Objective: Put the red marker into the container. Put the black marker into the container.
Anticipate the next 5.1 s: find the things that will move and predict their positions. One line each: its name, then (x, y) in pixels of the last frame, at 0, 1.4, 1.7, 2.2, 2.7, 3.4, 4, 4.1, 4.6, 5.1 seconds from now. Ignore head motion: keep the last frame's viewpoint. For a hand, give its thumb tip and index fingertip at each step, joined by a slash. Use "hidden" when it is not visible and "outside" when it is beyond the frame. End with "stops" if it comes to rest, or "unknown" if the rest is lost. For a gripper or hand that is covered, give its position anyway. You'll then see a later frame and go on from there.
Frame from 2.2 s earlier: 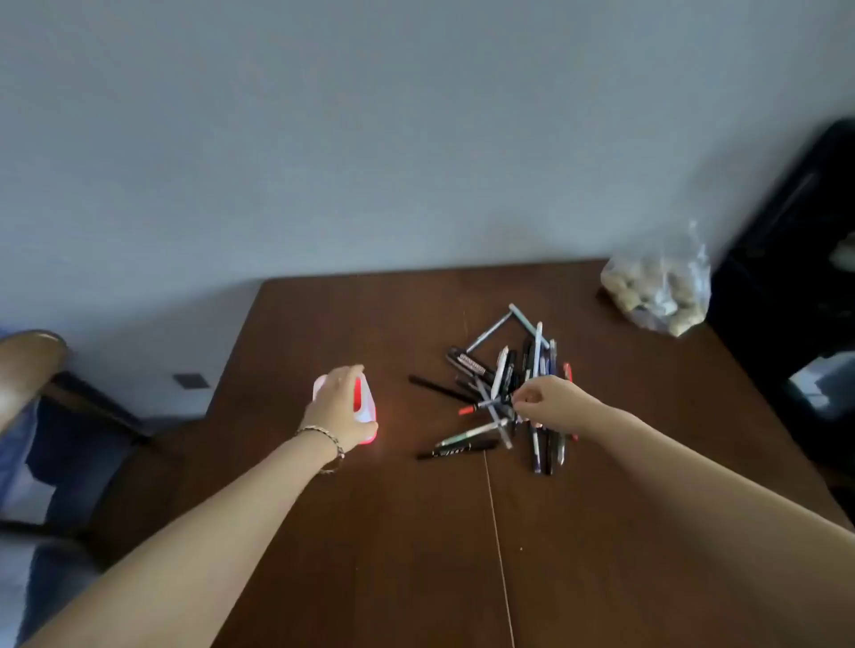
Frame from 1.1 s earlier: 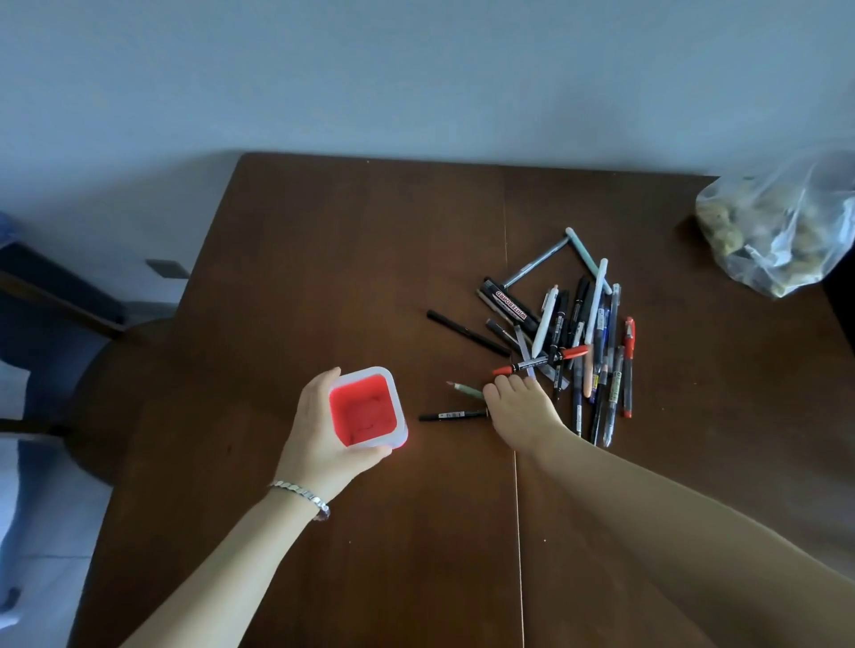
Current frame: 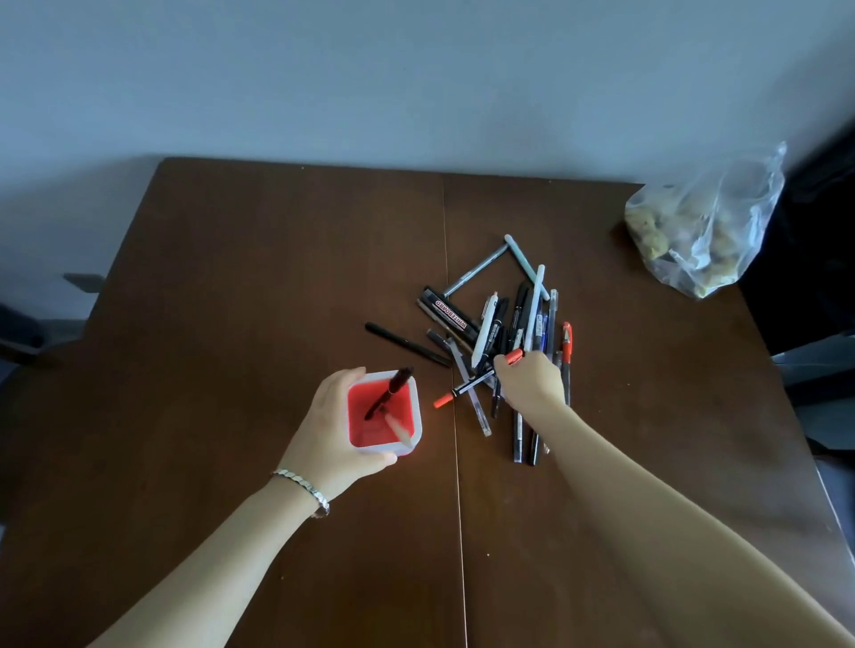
red and white square container: (382, 413) (384, 413) (383, 413) (391, 422) (491, 458) (497, 457) stops
red marker and black marker: (481, 378) (531, 402) (486, 344) (395, 424) (517, 458) stops
thin black pen and clear pen: (421, 351) (421, 351) (421, 351) (421, 351) (421, 351) (476, 381) (386, 389) (395, 395) (480, 441) (484, 442)
left hand: (397, 456)/(370, 368) (399, 455)/(368, 366) (406, 459)/(387, 375) (411, 463)/(388, 381) (419, 447)/(421, 381) (455, 375)/(467, 362) (397, 391)/(403, 395) (415, 394)/(421, 362) (490, 430)/(507, 430) (499, 434)/(505, 397)
right hand: (501, 356)/(507, 375) (500, 370)/(512, 378) (477, 320)/(485, 310) (426, 419)/(422, 374) (497, 495)/(501, 415) (500, 505)/(507, 416) (499, 504)/(505, 420) (502, 505)/(505, 420) (493, 510)/(505, 412) (500, 507)/(507, 412)

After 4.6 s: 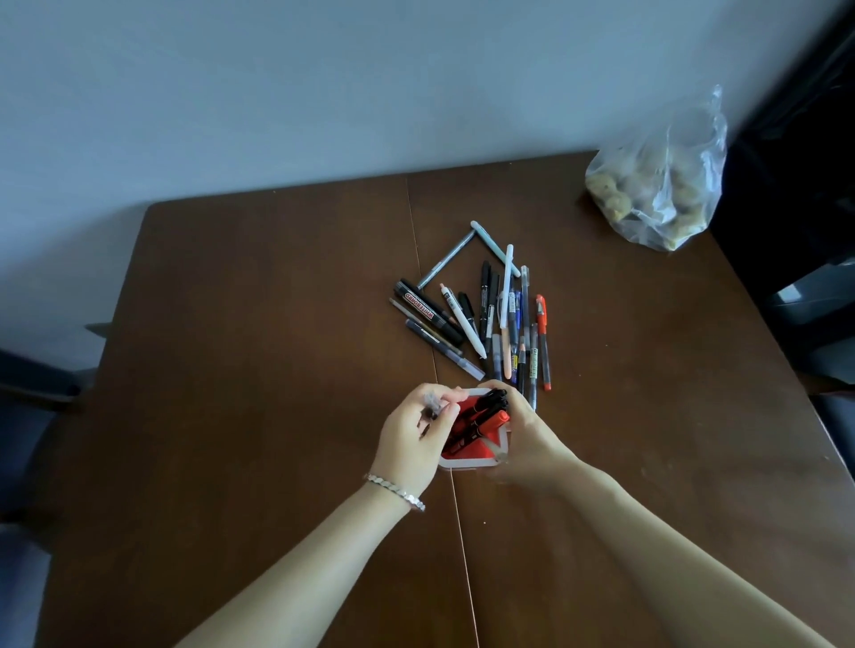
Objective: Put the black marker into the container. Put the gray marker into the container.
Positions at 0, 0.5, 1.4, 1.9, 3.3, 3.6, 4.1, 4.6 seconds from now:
red and white square container: (474, 429) (475, 428) (469, 428) (470, 427) (471, 429) (468, 429) (430, 417) (415, 374)
thin black pen and clear pen: (444, 412) (452, 413) (465, 414) (465, 414) hidden hidden hidden hidden
pair of gray translucent pens: (440, 343) (440, 343) (377, 379) (316, 411) hidden (416, 407) stops
left hand: (455, 401)/(467, 398) (458, 402)/(466, 369) (384, 372)/(391, 368) (335, 400)/(346, 386) (452, 452)/(457, 409) (464, 452)/(420, 359) (435, 456)/(410, 361) (431, 400)/(394, 327)
right hand: (475, 476)/(477, 385) (481, 473)/(478, 384) (479, 468)/(475, 387) (485, 473)/(478, 386) (473, 478)/(475, 388) (476, 475)/(472, 395) (519, 383)/(517, 335) (543, 344)/(555, 322)

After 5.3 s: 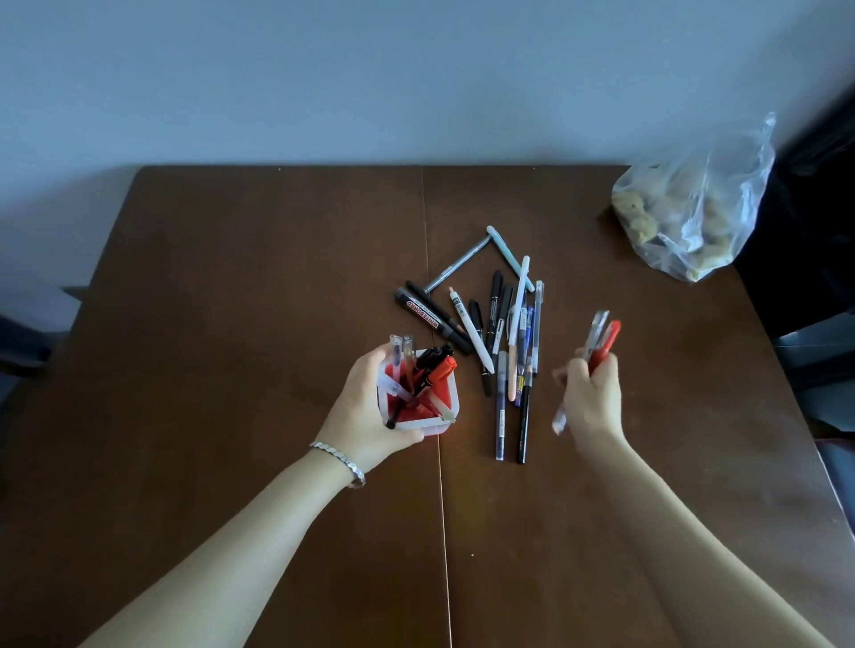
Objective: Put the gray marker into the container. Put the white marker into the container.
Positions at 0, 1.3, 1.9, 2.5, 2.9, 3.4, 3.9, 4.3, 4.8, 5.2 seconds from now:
red and white square container: (417, 391) (417, 384) (420, 384) (400, 397) (399, 395) (390, 398) (401, 395) (401, 396) (400, 397) (396, 400)
red-capped pen and clear pen: (588, 363) hidden (429, 407) (429, 407) hidden hidden hidden hidden hidden hidden
gray pen and black pen: (512, 412) (512, 412) (522, 407) (510, 410) (465, 324) (403, 384) (417, 402) (417, 402) hidden hidden
white pen and black marker: (476, 333) (476, 333) (476, 333) (476, 333) (476, 333) (476, 333) (472, 337) (467, 349) (468, 308) (396, 379)
left hand: (435, 426)/(401, 338) (419, 420)/(424, 335) (427, 418)/(401, 322) (419, 438)/(386, 347) (415, 432)/(386, 349) (412, 429)/(390, 350) (412, 433)/(390, 353) stops
right hand: (576, 360)/(568, 351) (447, 389)/(426, 356) (536, 414)/(545, 403) (496, 427)/(493, 438) (444, 334)/(428, 330) (387, 381)/(379, 358) (479, 316)/(483, 308) (460, 332)/(483, 311) (453, 306)/(457, 275) (401, 361)/(407, 318)

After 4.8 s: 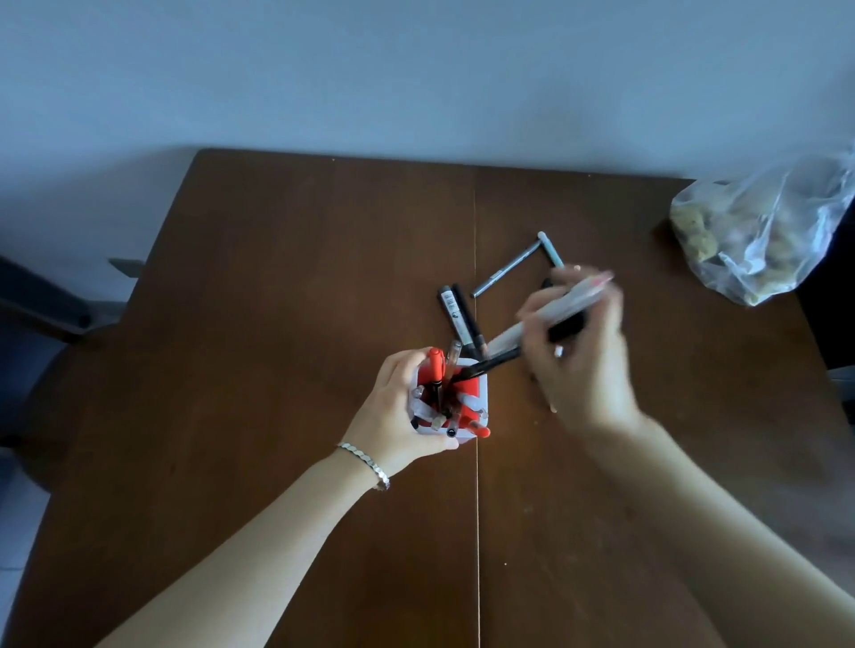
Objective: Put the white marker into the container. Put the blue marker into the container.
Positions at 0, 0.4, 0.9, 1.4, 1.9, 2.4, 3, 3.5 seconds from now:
red and white square container: (450, 399) (445, 401) (445, 401) (448, 399) (438, 399) (490, 420) (508, 411) (510, 416)
white pen and black marker: (548, 319) (462, 384) (451, 389) (468, 400) stops
thick black marker and slim black pen: (461, 321) (461, 321) (461, 321) (461, 321) (461, 321) (461, 321) (445, 335) (432, 359)
left hand: (462, 438)/(439, 356) (461, 439)/(438, 357) (459, 440)/(436, 354) (455, 436)/(432, 355) (453, 419)/(435, 355) (440, 434)/(468, 349) (447, 335)/(469, 336) (453, 347)/(439, 333)
right hand: (524, 314)/(537, 285) (464, 365)/(475, 322) (464, 370)/(454, 345) (500, 365)/(487, 335) (417, 418)/(413, 356) (491, 471)/(511, 366) (508, 453)/(529, 360) (508, 457)/(527, 371)

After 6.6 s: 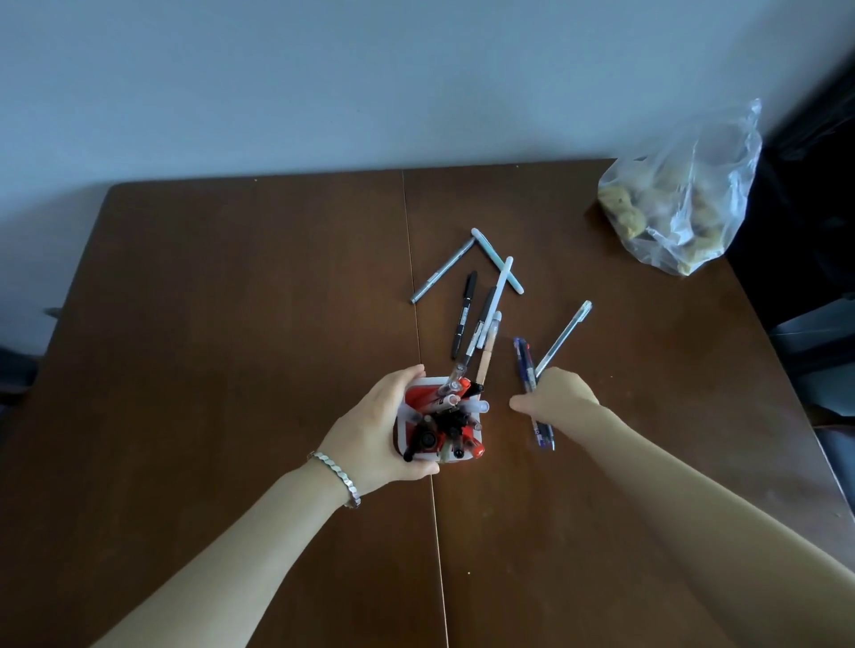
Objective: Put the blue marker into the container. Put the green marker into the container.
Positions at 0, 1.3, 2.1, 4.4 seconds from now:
red and white square container: (438, 421) (437, 432) (434, 428) (418, 433)
pair of blue and dark pens: (534, 393) (461, 397) (628, 363) (628, 363)
left hand: (442, 462)/(427, 365) (460, 464)/(455, 371) (450, 464)/(423, 351) (439, 475)/(422, 385)
right hand: (517, 399)/(540, 406) (472, 382)/(463, 358) (559, 333)/(583, 322) (403, 448)/(413, 369)

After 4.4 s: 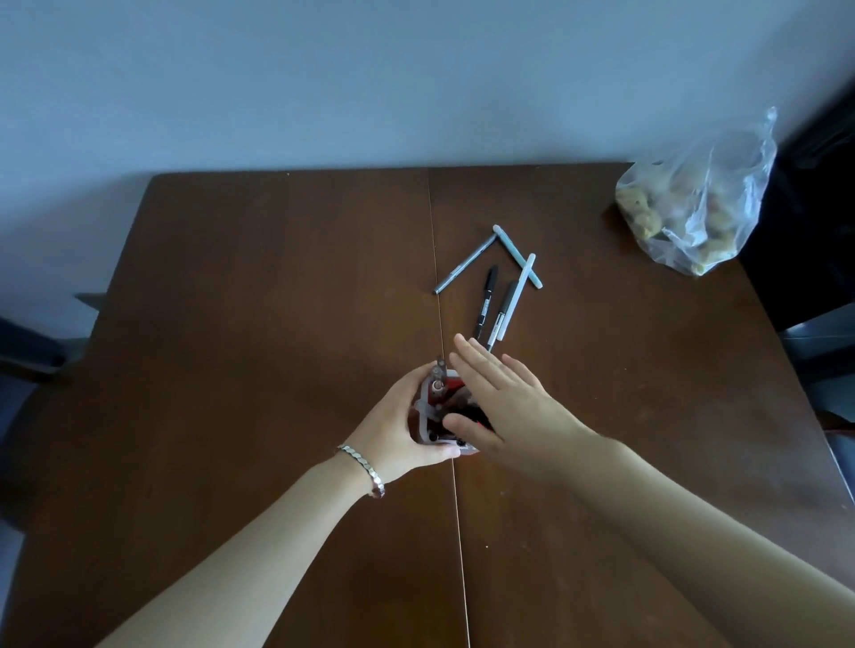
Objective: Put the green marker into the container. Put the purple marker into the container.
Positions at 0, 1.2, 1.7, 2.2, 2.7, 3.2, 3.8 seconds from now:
red and white square container: (445, 410) (597, 374) (637, 322) (643, 322) (661, 319) (653, 325) (643, 319)
pair of black pens: (493, 309) (493, 309) (495, 296) (487, 292) (621, 283) (625, 286) (630, 290)
slim white pen: (517, 297) (517, 297) (517, 297) (517, 297) (517, 297) (517, 297) (496, 288)
left hand: (465, 449)/(449, 366) (550, 391)/(538, 325) (506, 298)/(489, 283) (501, 283)/(504, 294) (637, 288)/(644, 287) (674, 318)/(649, 285) (500, 304)/(490, 302)
right hand: (439, 416)/(443, 349) (588, 416)/(612, 341) (653, 352)/(647, 289) (630, 343)/(647, 310) (660, 355)/(662, 287) (632, 358)/(654, 291) (646, 347)/(641, 304)

